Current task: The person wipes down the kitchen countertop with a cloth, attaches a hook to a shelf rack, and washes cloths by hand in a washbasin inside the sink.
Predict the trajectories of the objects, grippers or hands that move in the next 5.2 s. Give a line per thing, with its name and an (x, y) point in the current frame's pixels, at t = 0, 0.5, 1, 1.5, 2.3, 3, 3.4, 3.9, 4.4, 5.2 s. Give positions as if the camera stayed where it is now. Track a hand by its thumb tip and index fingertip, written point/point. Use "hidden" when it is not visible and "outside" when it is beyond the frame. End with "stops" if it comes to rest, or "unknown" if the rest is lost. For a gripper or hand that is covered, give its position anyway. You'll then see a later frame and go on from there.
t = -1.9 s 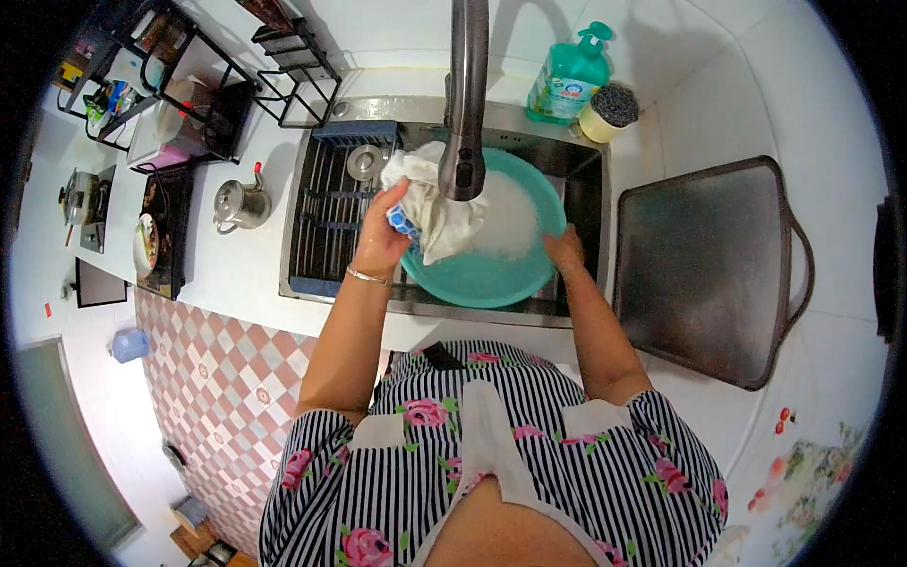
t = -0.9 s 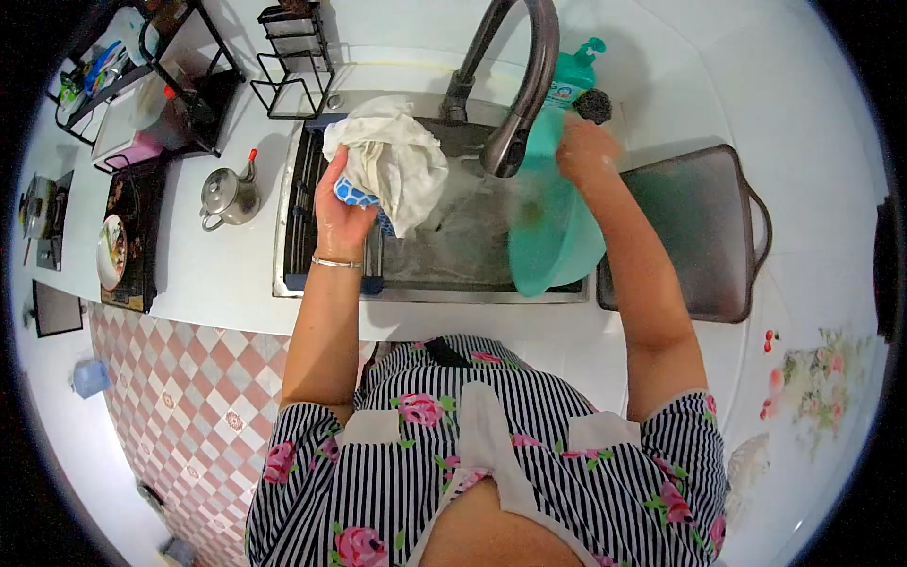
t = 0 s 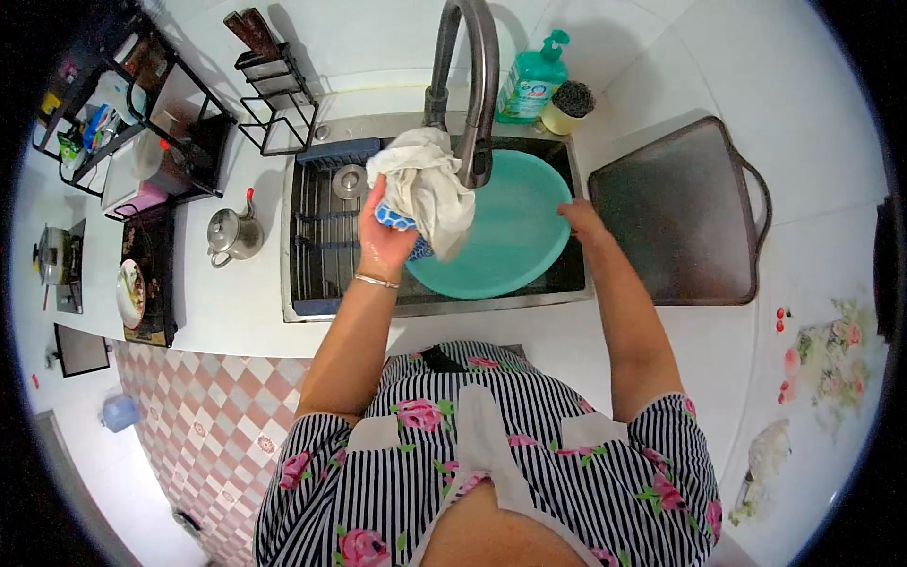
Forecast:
teal plastic washbasin: (488, 224) (468, 230) (465, 240) stops
white cloth: (427, 187) (464, 210) (464, 208) (464, 208) (464, 208) (464, 208) (464, 208) (459, 220) (510, 261) (475, 241)
blue patterned cloth: (398, 223) (463, 236) (462, 207) (430, 205) (437, 202) (452, 211) (444, 208) (423, 208) (422, 219) (422, 219)
left hand: (378, 176)/(405, 160) (454, 197)/(457, 199) (486, 220)/(474, 221) (463, 208)/(454, 209) (454, 200)/(440, 199) (461, 210)/(447, 194) (441, 193)/(450, 199) (411, 182)/(415, 198) (472, 229)/(464, 201) (472, 213)/(451, 197)
right hand: (557, 208)/(559, 208) (538, 209)/(549, 194) (466, 205)/(447, 207) (452, 204)/(435, 208) (455, 201)/(440, 199) (461, 186)/(439, 200) (450, 197)/(436, 207) (451, 215)/(451, 205) (480, 188)/(470, 186) (445, 208)/(430, 211)

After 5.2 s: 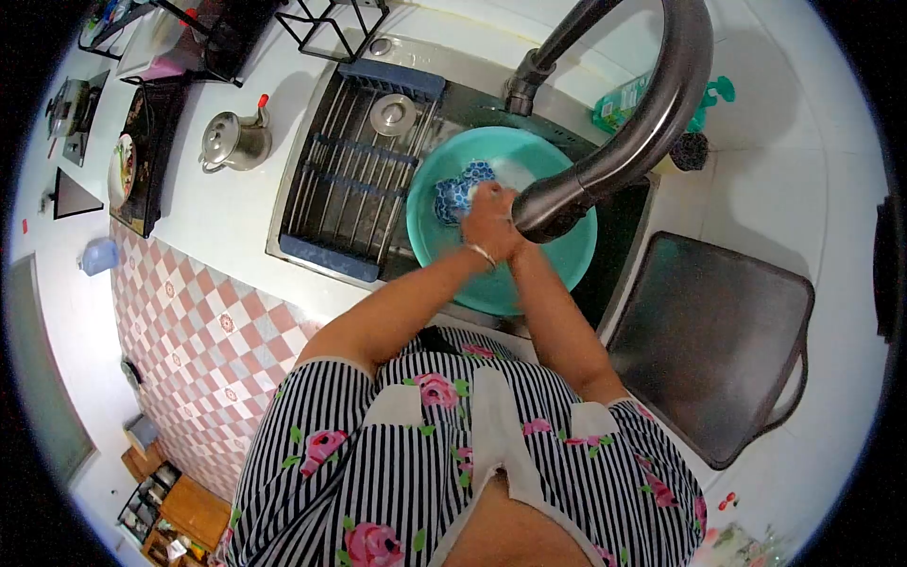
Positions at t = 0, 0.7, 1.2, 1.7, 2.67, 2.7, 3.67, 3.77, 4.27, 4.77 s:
white cloth: (507, 215) (524, 185) (504, 189) (492, 236) (512, 213) (509, 210) (511, 219) (516, 211) (485, 212) (521, 223)
blue patterned cloth: (461, 194) (477, 205) (479, 238) (472, 255) (491, 212) (492, 210) hidden hidden hidden hidden
left hand: (521, 215)/(507, 185) (476, 185)/(469, 172) (462, 241)/(458, 227) (471, 202)/(468, 203) (529, 242)/(524, 226) (534, 247)/(530, 230) (483, 179)/(471, 181) (475, 180)/(463, 176) (457, 222)/(445, 204) (460, 213)/(442, 203)
right hand: (493, 192)/(475, 185) (528, 180)/(537, 167) (493, 210)/(492, 186) (497, 225)/(495, 226) (519, 197)/(499, 188) (518, 194)/(497, 190) (498, 203)/(491, 201) (510, 206)/(506, 199) (478, 220)/(486, 207) (534, 225)/(544, 216)

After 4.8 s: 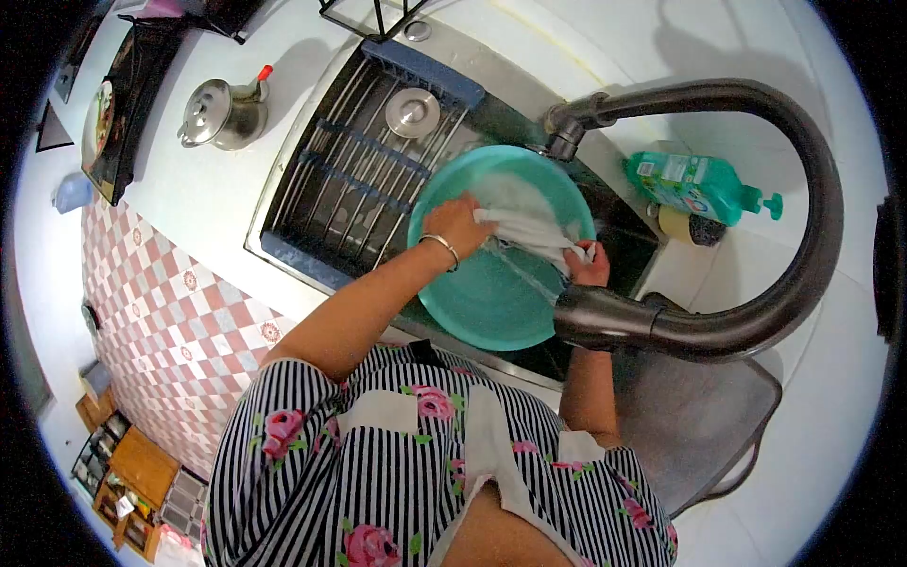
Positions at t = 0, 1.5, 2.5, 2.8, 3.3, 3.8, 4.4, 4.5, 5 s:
white cloth: (530, 234) (511, 215) (541, 262) (520, 252) (516, 242) (525, 260) (530, 231) (532, 236) (515, 218)
left hand: (493, 233)/(471, 215) (500, 224)/(493, 196) (539, 280)/(539, 262) (516, 264)/(511, 249) (527, 248)/(518, 237) (537, 241)/(532, 238) (549, 269)/(543, 248) (538, 236)/(524, 222) (543, 268)/(541, 250)
right hand: (562, 255)/(572, 246) (531, 226)/(530, 218) (552, 227)/(543, 225) (570, 151)/(533, 171) (567, 152)/(526, 166) (535, 234)/(516, 229) (536, 237)/(527, 215) (532, 223)/(519, 208) (550, 214)/(526, 206)

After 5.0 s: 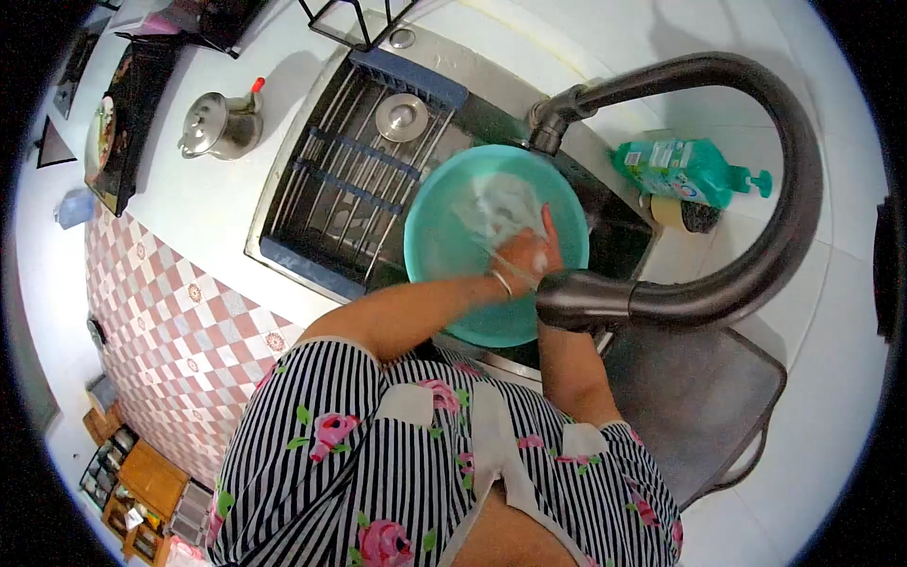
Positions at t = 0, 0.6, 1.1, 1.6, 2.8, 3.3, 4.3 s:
white cloth: (507, 215) (492, 217) (489, 238) (507, 217) (508, 218) (488, 214) (498, 229)
left hand: (538, 263)/(535, 245) (492, 205)/(483, 201) (457, 213)/(447, 207) (477, 201)/(462, 178) (488, 225)/(489, 184) (475, 236)/(482, 210) (478, 235)/(494, 205)
right hand: (542, 210)/(518, 203) (526, 204)/(513, 201) (486, 246)/(487, 230) (544, 234)/(555, 217) (525, 234)/(542, 226) (501, 231)/(512, 217) (496, 248)/(514, 224)

